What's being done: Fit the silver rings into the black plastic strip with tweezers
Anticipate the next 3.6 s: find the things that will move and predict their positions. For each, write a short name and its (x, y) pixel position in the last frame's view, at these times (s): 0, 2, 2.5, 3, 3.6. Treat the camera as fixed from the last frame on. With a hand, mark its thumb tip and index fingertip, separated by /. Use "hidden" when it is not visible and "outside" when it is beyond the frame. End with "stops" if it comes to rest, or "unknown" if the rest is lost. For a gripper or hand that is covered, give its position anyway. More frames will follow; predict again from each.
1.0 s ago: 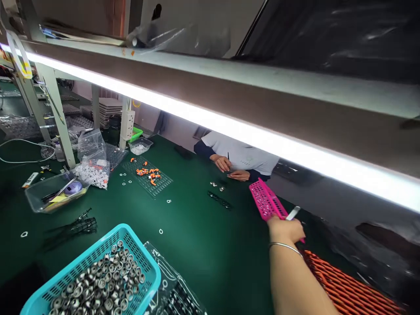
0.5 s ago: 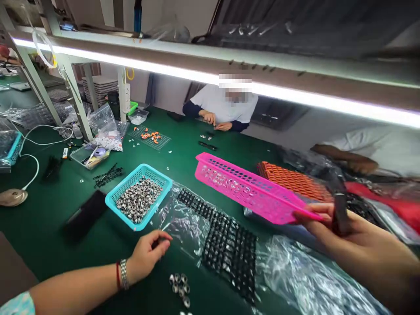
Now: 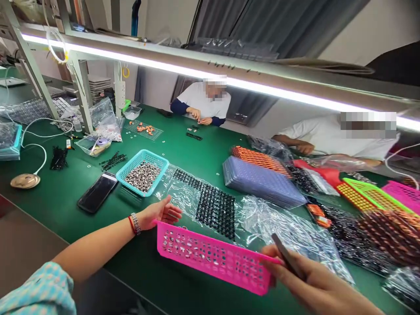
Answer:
pink plastic basket: (213, 258) (224, 128) (220, 137) stops
metal tweezers: (287, 257) (252, 133) (215, 137) (211, 155) (203, 237)
pile of silver rings: (197, 253) (172, 231) (174, 229) (177, 227) (181, 232)
right hand: (264, 261)/(264, 270) (240, 134)/(239, 135) (209, 140)/(215, 141) (199, 158)/(201, 162) (192, 238)/(193, 229)

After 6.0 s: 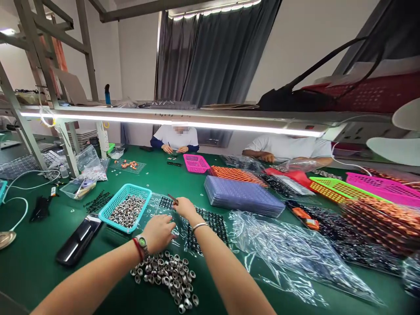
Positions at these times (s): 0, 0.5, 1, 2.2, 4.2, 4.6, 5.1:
metal tweezers: (173, 199) (177, 192) (204, 301) (199, 313) hidden outside outside
black plastic strip: hidden (169, 203) hidden hidden outside outside outside
left hand: (176, 234)/(176, 225) (172, 232)/(172, 221) (177, 234)/(177, 228) outside/(182, 307) outside outside outside
right hand: (169, 206)/(172, 202) (168, 201)/(171, 198) (198, 292)/(195, 301) outside unknown

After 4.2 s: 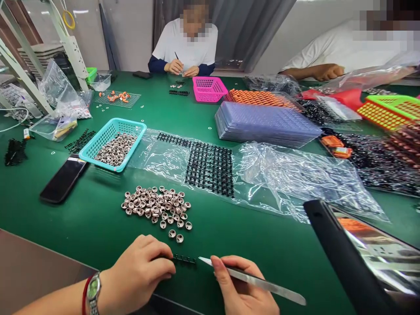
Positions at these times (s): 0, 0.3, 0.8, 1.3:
left hand: (168, 264)/(173, 276) (172, 281)/(186, 290) stops

